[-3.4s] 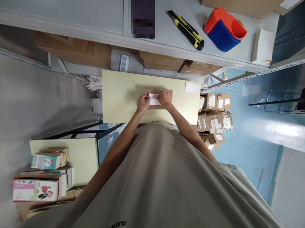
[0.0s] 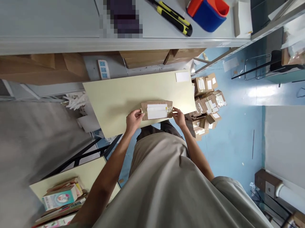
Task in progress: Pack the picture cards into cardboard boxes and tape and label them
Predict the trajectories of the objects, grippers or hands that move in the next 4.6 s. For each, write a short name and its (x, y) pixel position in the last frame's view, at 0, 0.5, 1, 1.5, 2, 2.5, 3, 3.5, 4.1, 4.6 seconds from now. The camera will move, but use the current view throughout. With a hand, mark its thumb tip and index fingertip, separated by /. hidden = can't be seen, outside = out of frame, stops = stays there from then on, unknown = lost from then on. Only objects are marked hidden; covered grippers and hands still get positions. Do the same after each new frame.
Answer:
small brown cardboard box: (157, 110) (164, 109) (187, 104) (187, 103) (217, 88) (222, 75) hidden hidden hidden hidden
left hand: (144, 113)/(142, 111) (155, 112)/(151, 111) (182, 106)/(177, 107) (184, 106)/(180, 106) (222, 97)/(220, 92) (216, 114)/(215, 115) (214, 108)/(207, 109) (168, 143)/(165, 140) (95, 223)/(111, 199) outside/(91, 217)
right hand: (171, 111)/(170, 107) (179, 108)/(177, 105) (200, 103)/(197, 100) (201, 102)/(199, 100) (232, 92)/(229, 88) (218, 104)/(214, 104) (212, 98)/(206, 99) (178, 119)/(173, 119) (99, 184)/(103, 177) (63, 215)/(75, 204)

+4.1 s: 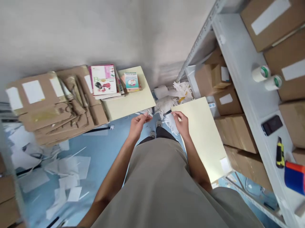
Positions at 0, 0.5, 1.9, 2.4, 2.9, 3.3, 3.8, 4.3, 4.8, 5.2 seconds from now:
teal and white picture card pack: (132, 81) (132, 81) (133, 82) (166, 93) (203, 119) (220, 128) (224, 129) (227, 133) (224, 135) (223, 136)
left hand: (148, 112)/(150, 120) (129, 99)/(132, 105) (103, 80)/(109, 86) (154, 90)/(154, 95) (197, 115)/(191, 118) (219, 128)/(209, 127) (222, 132)/(214, 127) (222, 136)/(220, 128) (225, 134)/(215, 131) (227, 137)/(218, 133)
right hand: (174, 113)/(170, 114) (150, 93)/(149, 96) (135, 85)/(139, 88) (167, 99)/(168, 104) (204, 126)/(200, 127) (223, 136)/(216, 136) (225, 133)/(223, 131) (229, 135)/(225, 132) (231, 140)/(223, 134) (227, 138)/(219, 133)

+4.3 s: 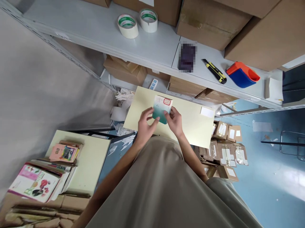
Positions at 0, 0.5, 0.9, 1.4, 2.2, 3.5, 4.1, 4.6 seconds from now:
teal and white picture card pack: (162, 110) (160, 116) (160, 116) (160, 113) (159, 117) (158, 118) (157, 119) (155, 118)
left hand: (160, 117)/(156, 109) (156, 117)/(156, 115) (157, 119)/(158, 117) (162, 121)/(159, 115) (153, 120)/(152, 114) (148, 121)/(149, 112) (149, 120)/(150, 119) (148, 119)/(149, 114)
right hand: (163, 111)/(164, 107) (165, 116)/(162, 112) (164, 115)/(162, 111) (155, 120)/(158, 113) (165, 118)/(162, 113) (166, 120)/(164, 113) (162, 121)/(166, 121) (165, 120)/(164, 118)

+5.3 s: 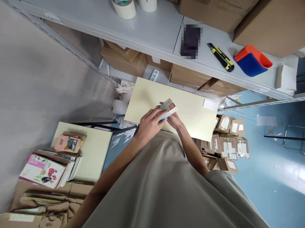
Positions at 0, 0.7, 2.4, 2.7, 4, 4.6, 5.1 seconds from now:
teal and white picture card pack: (167, 110) (144, 110) (143, 92) stops
white foam wrapping sheet: hidden hidden (129, 105) (137, 108) (145, 110) (128, 104) (112, 100)
left hand: (164, 117)/(168, 112) (149, 106)/(152, 106) (131, 114)/(132, 114) (137, 114)/(138, 114) (145, 113)/(147, 113) (132, 108)/(130, 103) (113, 103)/(114, 102)
right hand: (164, 111)/(159, 104) (146, 115)/(144, 112) (136, 109)/(138, 109) (142, 110)/(143, 108) unknown

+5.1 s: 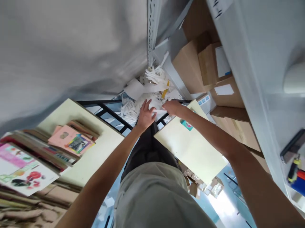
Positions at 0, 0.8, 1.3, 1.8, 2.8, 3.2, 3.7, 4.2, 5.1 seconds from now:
teal and white picture card pack: (188, 122) (188, 122) (188, 122) (188, 122) (188, 122) (188, 122) (188, 122) (191, 118) (212, 145)
white foam wrapping sheet: (156, 109) (182, 135) (281, 221) (237, 183) (192, 146) (191, 148) (191, 145) stops
left hand: (155, 113)/(156, 110) (177, 161)/(178, 164) outside (257, 226)/outside (182, 149)/(181, 138) (179, 145)/(179, 139) (176, 137)/(177, 136) (186, 121)/(184, 113) (212, 142)/(206, 136)
right hand: (170, 110)/(165, 110) (221, 132)/(208, 129) outside (269, 198)/(260, 193) (211, 161)/(208, 156) (189, 148)/(187, 148) (185, 127)/(183, 133) (188, 126)/(183, 132) (202, 145)/(195, 145)

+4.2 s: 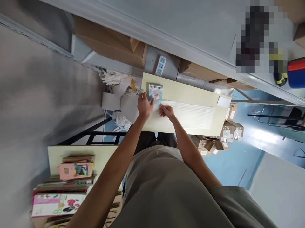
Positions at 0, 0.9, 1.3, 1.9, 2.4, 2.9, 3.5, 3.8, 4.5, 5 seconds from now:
teal and white picture card pack: (155, 93) (189, 104) (204, 122) (199, 116) stops
white foam wrapping sheet: (176, 115) (176, 115) (176, 115) (176, 115) (178, 116) (172, 113) (170, 112) (169, 113) (169, 112) (171, 110)
left hand: (153, 99)/(147, 93) (187, 101)/(180, 100) (202, 120)/(195, 119) (197, 115)/(192, 114) (195, 115)/(191, 114) (192, 115)/(190, 114) (193, 117)/(192, 117) (192, 117)/(191, 118) (192, 117)/(192, 115) (198, 124)/(198, 117)
right hand: (158, 102)/(160, 110) (186, 109)/(181, 113) (208, 121)/(201, 122) (208, 119)/(204, 119) (208, 123)/(206, 125) (197, 122)/(195, 123) (197, 123)/(194, 123) (200, 115)/(200, 113) (199, 109)/(200, 112) (200, 109)/(200, 108)

